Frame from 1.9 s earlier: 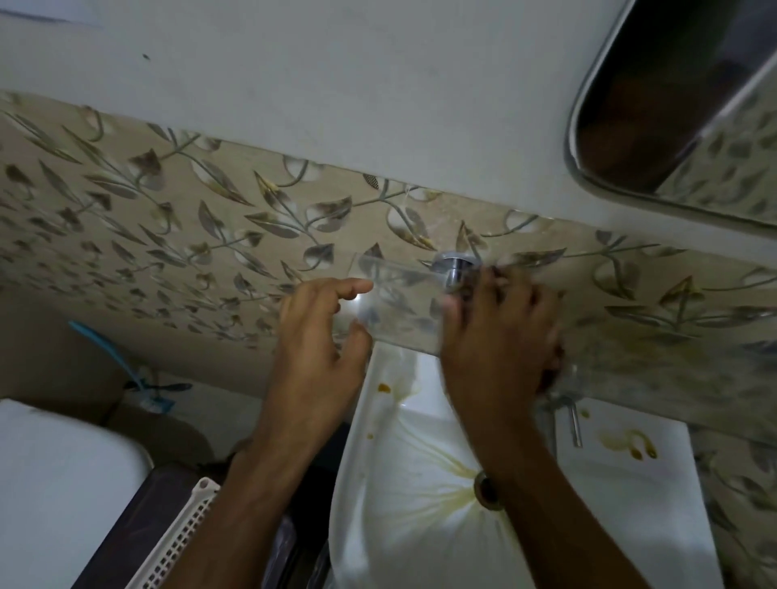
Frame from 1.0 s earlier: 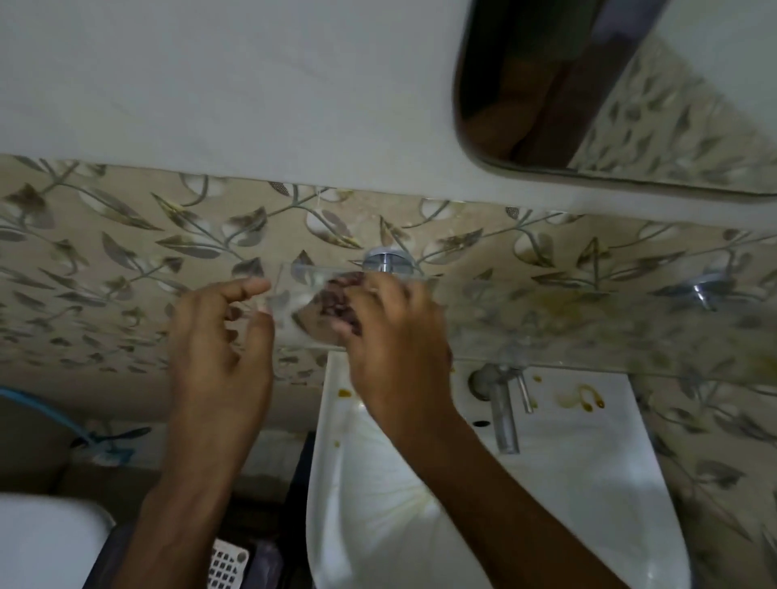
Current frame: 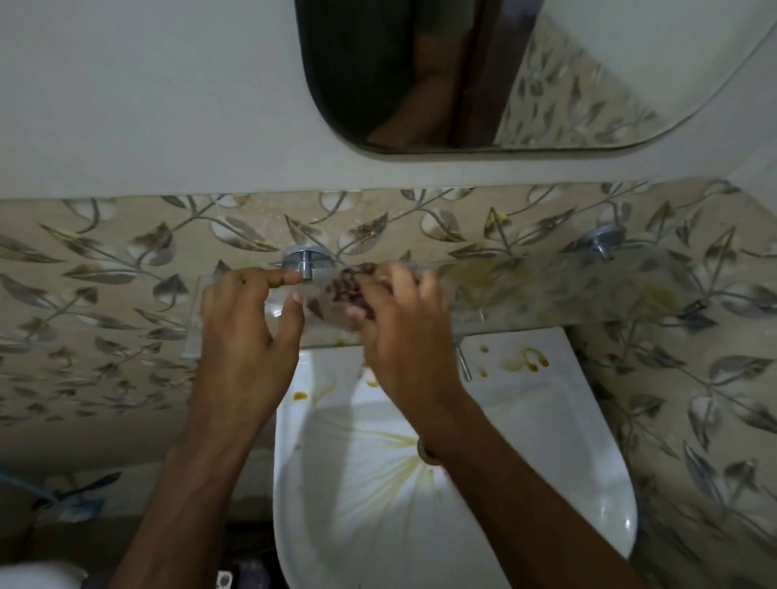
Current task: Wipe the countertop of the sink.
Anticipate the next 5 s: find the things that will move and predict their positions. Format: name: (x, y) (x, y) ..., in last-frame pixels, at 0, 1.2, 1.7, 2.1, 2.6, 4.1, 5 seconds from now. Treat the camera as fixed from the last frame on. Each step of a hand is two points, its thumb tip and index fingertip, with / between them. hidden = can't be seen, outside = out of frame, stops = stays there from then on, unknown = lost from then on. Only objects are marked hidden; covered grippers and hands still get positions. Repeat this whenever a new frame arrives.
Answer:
maroon and beige patterned cloth: (350, 295) (366, 292) (211, 301) (212, 297) (331, 275) (452, 270) (521, 277)
left hand: (294, 298)/(297, 276) (342, 289)/(335, 256) (178, 323)/(178, 287) (167, 324)/(169, 288) (208, 333)/(204, 293) (432, 282)/(433, 251) (519, 282)/(520, 250)
right hand: (357, 308)/(367, 282) (379, 299)/(382, 278) (221, 306)/(220, 280) (220, 303)/(215, 275) (334, 287)/(344, 262) (461, 282)/(471, 266) (521, 295)/(531, 272)

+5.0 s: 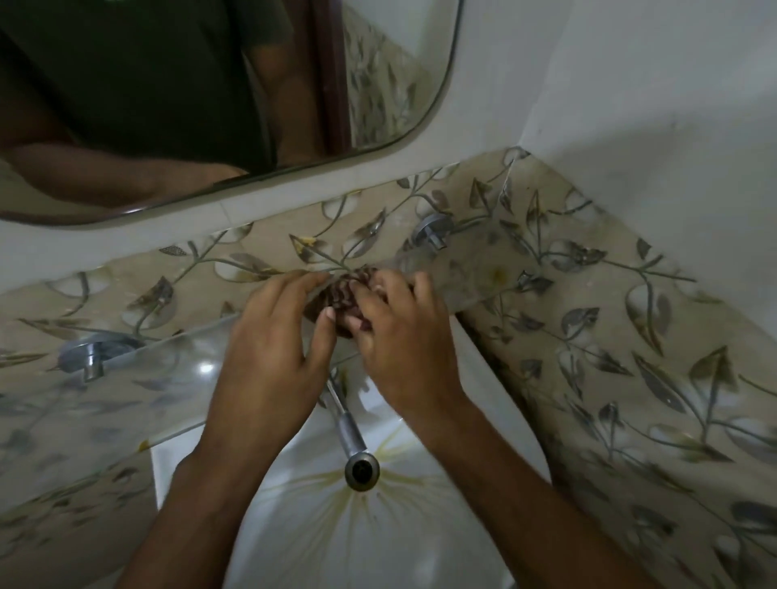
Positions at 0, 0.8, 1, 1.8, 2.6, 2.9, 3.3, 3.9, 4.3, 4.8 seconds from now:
maroon and beige patterned cloth: (350, 296) (472, 252) (491, 220) (480, 271) (447, 261) (450, 251) (378, 278) (237, 340) (347, 295) (109, 407)
left hand: (329, 312)/(327, 275) (414, 281)/(426, 249) (420, 285)/(430, 254) (386, 291)/(400, 250) (405, 292)/(410, 245) (379, 287)/(379, 238) (247, 341)/(246, 290) (179, 394)/(170, 331) (156, 400)/(144, 332) (2, 503)/outside
right hand: (354, 316)/(361, 288) (484, 274)/(492, 270) (489, 238)/(486, 249) (480, 270)/(499, 218) (471, 280)/(483, 242) (463, 275)/(470, 241) (395, 303)/(403, 262) (271, 365)/(256, 314) (373, 306)/(364, 262) (144, 419)/(135, 364)

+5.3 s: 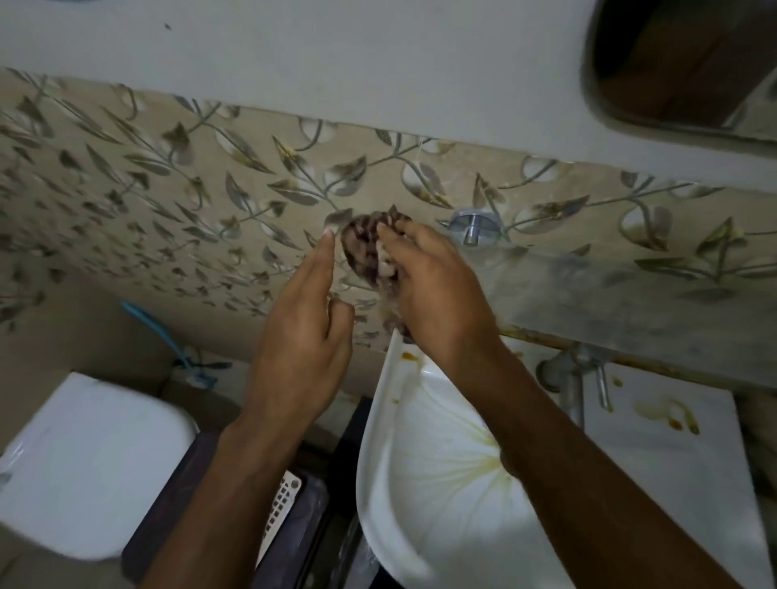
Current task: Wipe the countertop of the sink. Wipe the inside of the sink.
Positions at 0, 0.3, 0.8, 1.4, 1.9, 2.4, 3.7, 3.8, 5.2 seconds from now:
maroon and beige patterned cloth: (374, 255) (376, 236) (345, 283) (361, 278) (379, 359) (403, 423) (390, 397) (389, 395) (476, 350)
left hand: (335, 297)/(329, 230) (325, 303)/(319, 239) (315, 307)/(308, 247) (313, 308)/(306, 245) (333, 356)/(344, 298) (384, 454)/(387, 440) (369, 413)/(377, 385) (367, 414)/(374, 386) (403, 406)/(411, 379)
right hand: (404, 278)/(386, 226) (415, 251)/(384, 203) (376, 287)/(346, 254) (409, 272)/(371, 233) (399, 344)/(371, 291) (403, 377)/(408, 371) (375, 419)/(389, 381) (380, 408)/(388, 383) (469, 357)/(473, 331)

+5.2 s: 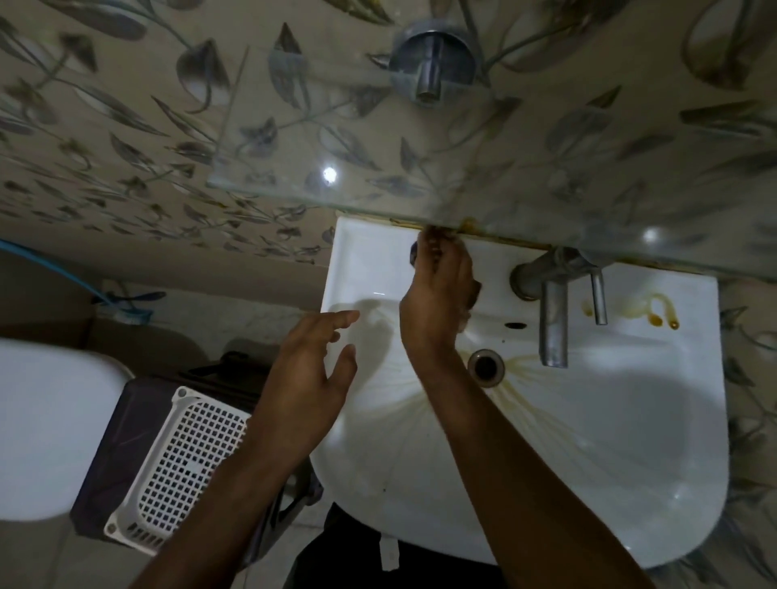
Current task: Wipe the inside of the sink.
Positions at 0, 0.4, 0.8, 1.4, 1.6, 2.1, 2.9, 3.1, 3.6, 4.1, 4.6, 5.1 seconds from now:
maroon and beige patterned cloth: (439, 261) (386, 254) (340, 257) (323, 334) (319, 393) (314, 427) (326, 470) (330, 478) (349, 494) (398, 498) (464, 518) (576, 519)
left hand: (351, 347)/(358, 312) (338, 351)/(344, 318) (291, 369)/(295, 332) (273, 395)/(283, 354) (286, 413)/(302, 372) (279, 441)/(279, 395) (324, 533)/(320, 478) (306, 542)/(322, 496) (328, 520)/(334, 475) (387, 500)/(386, 460) (453, 533)/(472, 502) (571, 546)/(576, 513)
right hand: (432, 271)/(435, 238) (383, 280)/(370, 240) (351, 284)/(338, 244) (337, 354)/(314, 335) (351, 411)/(306, 385) (348, 446)/(304, 426) (361, 482)/(316, 460) (372, 497)/(327, 473) (368, 506)/(344, 475) (406, 523)/(395, 488) (449, 552)/(459, 505) (573, 535)/(587, 508)

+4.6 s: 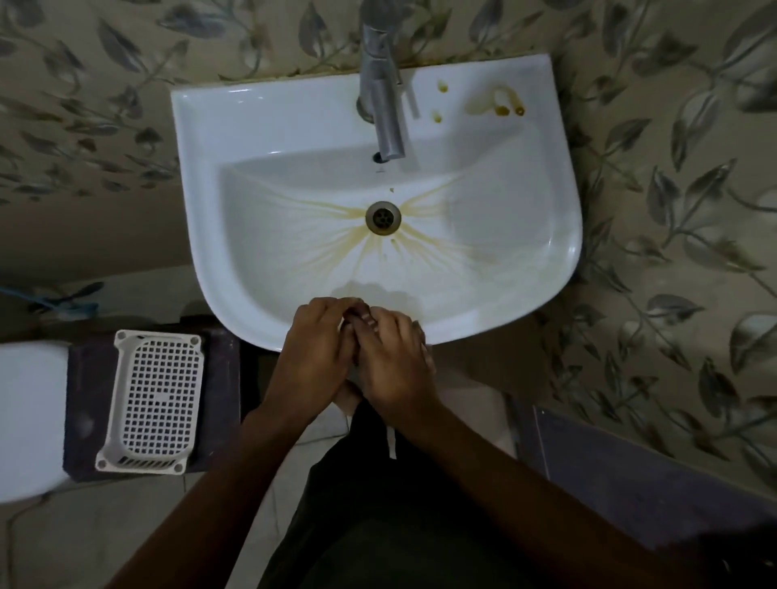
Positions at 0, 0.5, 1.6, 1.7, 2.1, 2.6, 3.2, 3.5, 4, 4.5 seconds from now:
maroon and beige patterned cloth: (363, 321) (461, 297) (558, 226) (558, 221) (552, 221) (543, 93) (485, 79) (475, 79) (415, 111) (400, 99)
left hand: (347, 328)/(360, 301) (446, 305)/(451, 284) (496, 259)/(500, 233) (505, 251)/(507, 224) (523, 218)/(524, 181) (496, 195)/(492, 151) (471, 187)/(464, 146) (462, 179)/(458, 146) (453, 192)/(442, 155) (438, 197)/(429, 157)
right hand: (357, 350)/(355, 312) (462, 310)/(468, 284) (545, 258)/(574, 219) (552, 250)/(573, 215) (540, 258)/(571, 211) (535, 124)/(560, 78) (485, 99)/(492, 66) (468, 108)/(476, 67) (431, 142)/(415, 102) (406, 117)/(394, 86)

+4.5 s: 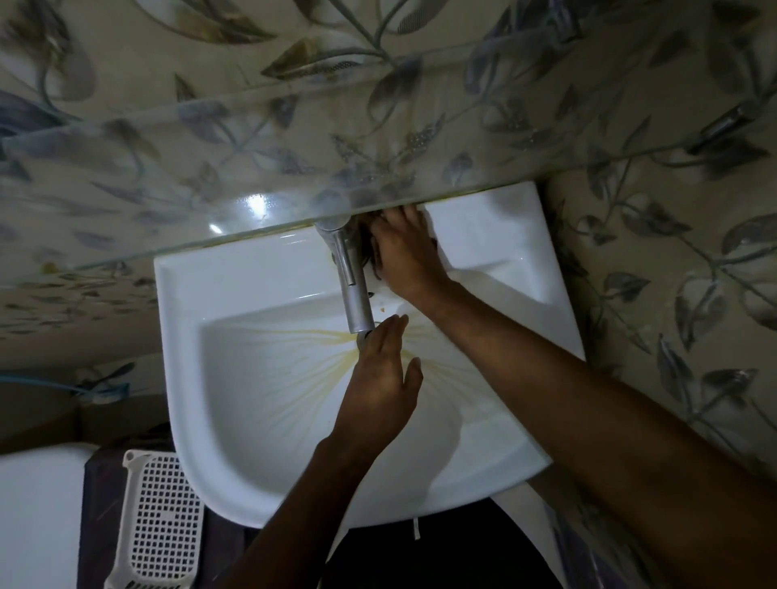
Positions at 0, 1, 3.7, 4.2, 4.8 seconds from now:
maroon and beige patterned cloth: (376, 240) (374, 247) (545, 346) (543, 387) (500, 433)
left hand: (416, 356)/(405, 311) (404, 336)/(388, 296) (505, 411)/(515, 353) (448, 452)/(457, 394) (376, 508)/(371, 448)
right hand: (385, 256)/(370, 229) (387, 277)/(376, 252) (551, 373)/(552, 337) (544, 412)/(545, 376) (502, 461)/(496, 431)

